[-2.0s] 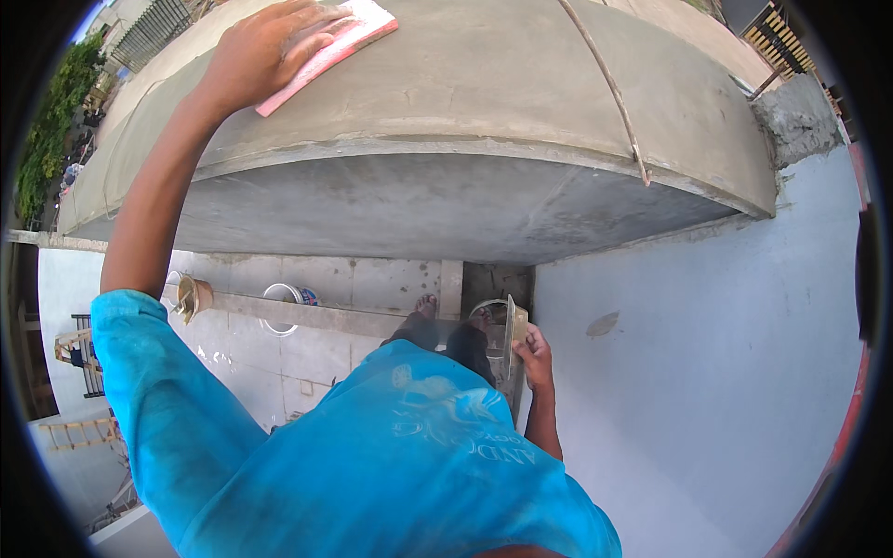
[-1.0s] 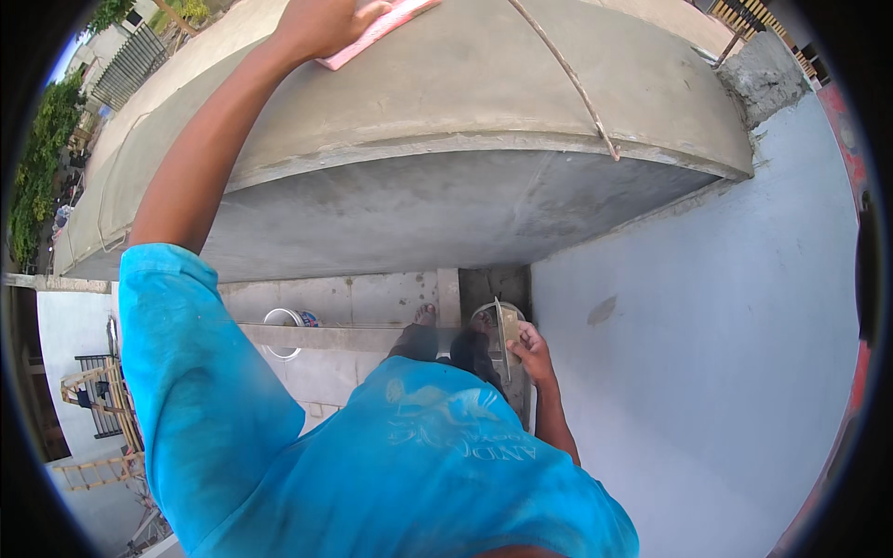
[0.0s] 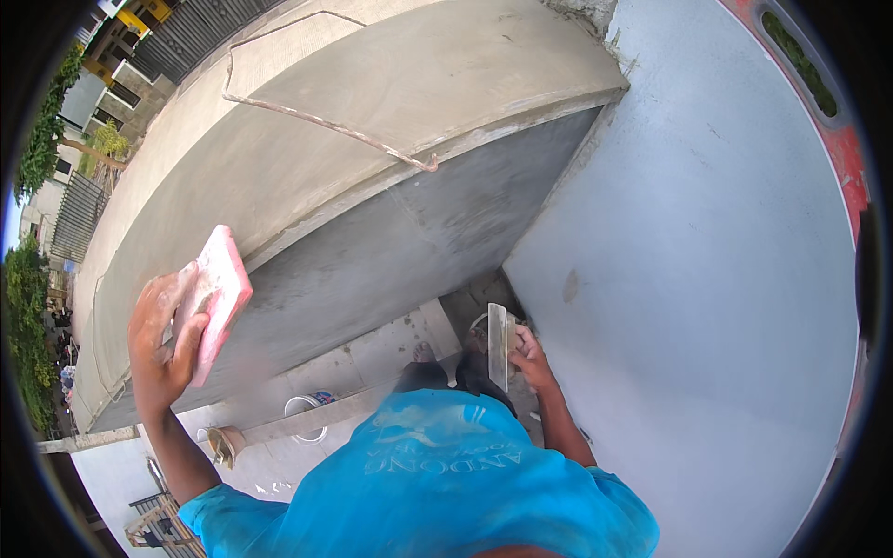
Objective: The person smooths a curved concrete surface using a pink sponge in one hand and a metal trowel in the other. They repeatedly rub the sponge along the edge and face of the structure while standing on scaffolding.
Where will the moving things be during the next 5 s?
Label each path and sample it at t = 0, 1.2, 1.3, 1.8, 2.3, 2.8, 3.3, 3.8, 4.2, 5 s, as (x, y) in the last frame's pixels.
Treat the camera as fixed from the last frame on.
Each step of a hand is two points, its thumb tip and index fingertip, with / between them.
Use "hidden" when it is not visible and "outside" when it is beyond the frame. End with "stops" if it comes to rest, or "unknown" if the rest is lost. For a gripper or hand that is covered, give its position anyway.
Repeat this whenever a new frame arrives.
pink sponge float: (216, 300) (474, 328) (481, 330) (609, 297) (666, 239) (615, 40) (529, 35) (618, 117) (577, 31) (522, 108)
metal trowel with wooden handle: (500, 346) (484, 262) (482, 257) (476, 277) (372, 326) (339, 363) (339, 410) (339, 402) (344, 427) (344, 416)
left hand: (206, 320)/(192, 270) (444, 342)/(464, 282) (452, 344)/(465, 282) (468, 331)/(453, 299) (366, 343)/(352, 324) (342, 368)/(333, 361) (341, 407)/(333, 405) (341, 399)/(333, 397) (340, 421)/(333, 419) (342, 411)/(333, 411)
right hand: (503, 354)/(504, 326) (474, 363)/(486, 326) (486, 353)/(497, 319) (630, 322)/(615, 267) (640, 273)/(675, 207) (615, 30)/(634, 14) (529, 15)/(520, 7) (576, 50)/(578, 34) outside (516, 61)/(506, 46)

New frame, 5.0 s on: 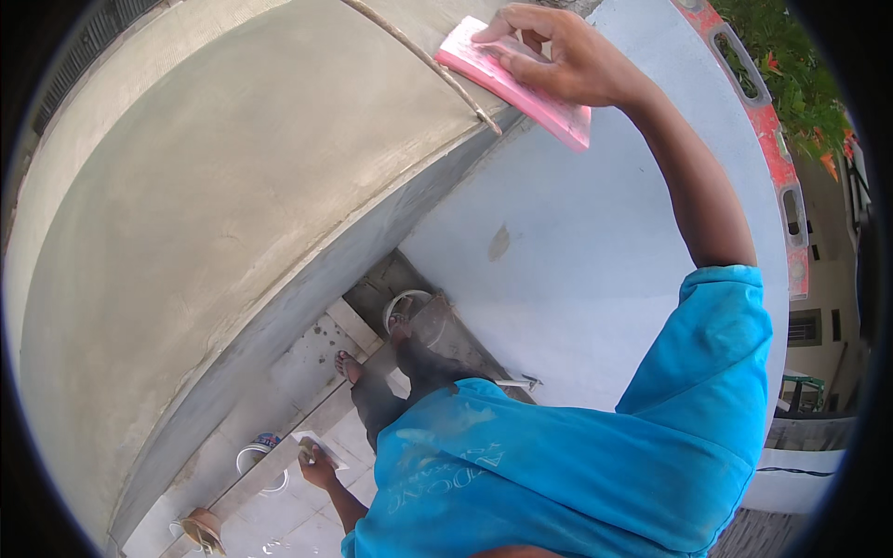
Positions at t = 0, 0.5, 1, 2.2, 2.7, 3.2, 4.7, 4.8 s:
pink sponge float: (512, 81) (458, 16) (481, 71) (499, 33) (539, 45) (553, 34) (609, 105) (600, 102)
metal trowel with wooden handle: (317, 449) (306, 440) (314, 439) (320, 450) (320, 439) (319, 440) (296, 433) (300, 437)
left hand: (314, 445)/(304, 449) (305, 437)/(293, 439) (312, 435)/(304, 437) (314, 444)/(307, 446) (316, 433)/(306, 434) (316, 435)/(307, 436) (296, 429)/(284, 434) (299, 431)/(286, 436)
right hand: (516, 38)/(498, 23) outside (493, 47)/(465, 30) (500, 3)/outside (522, 7)/(518, 6) outside (624, 86)/(604, 84) (619, 82)/(598, 78)

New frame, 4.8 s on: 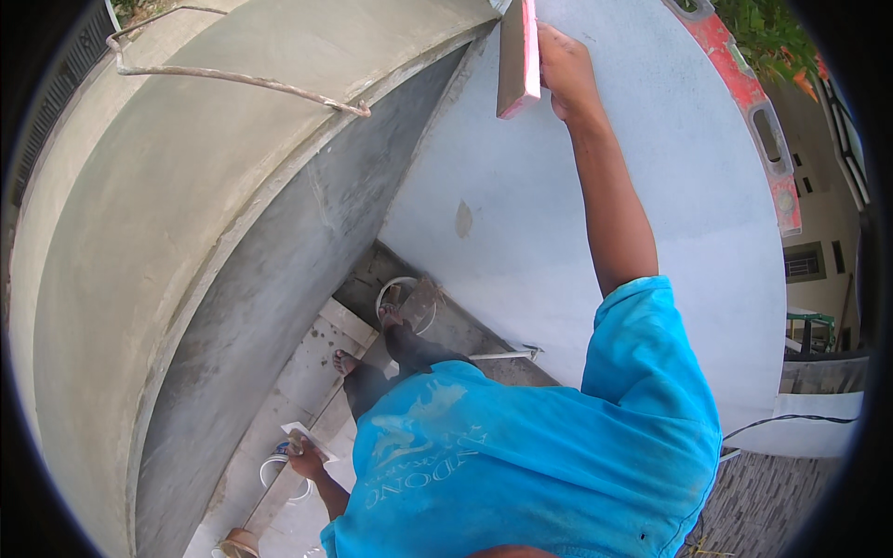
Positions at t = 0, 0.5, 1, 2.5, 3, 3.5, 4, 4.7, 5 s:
pink sponge float: (518, 53) (527, 63) (511, 65) (497, 32) (448, 43) (474, 38) (375, 30) outside (400, 67)
metal trowel with wooden handle: (304, 441) (308, 444) (313, 443) (310, 441) (313, 445) (314, 444) (322, 453) (321, 454) (317, 446)
left hand: (302, 436)/(292, 443) (306, 440)/(292, 443) (310, 438)/(298, 442) (308, 438)/(299, 443) (308, 440)/(295, 445) (315, 440)/(306, 443) (317, 448)/(310, 451) (317, 449)/(312, 453) (314, 441)/(308, 445)
right hand: (532, 26)/(512, 29) (535, 30)/(507, 10) (498, 40)/(463, 22) (455, 6)/(463, 1) (438, 6)/outside (437, 11)/(435, 1) (338, 8)/outside outside (372, 52)/(355, 41)

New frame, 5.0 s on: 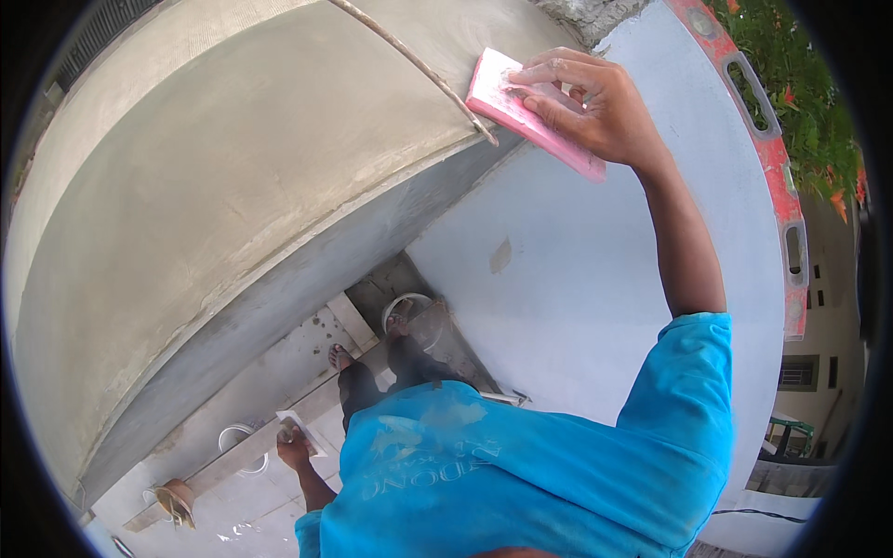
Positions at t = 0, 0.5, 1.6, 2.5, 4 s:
pink sponge float: (533, 112) (543, 34) (619, 131) (532, 69) (490, 89)
left hand: (295, 426)/(287, 428) (293, 414)/(282, 414) stops
right hand: (515, 89)/(500, 71) outside (604, 86)/(599, 67) (503, 13)/(493, 8) (461, 21)/(441, 12)

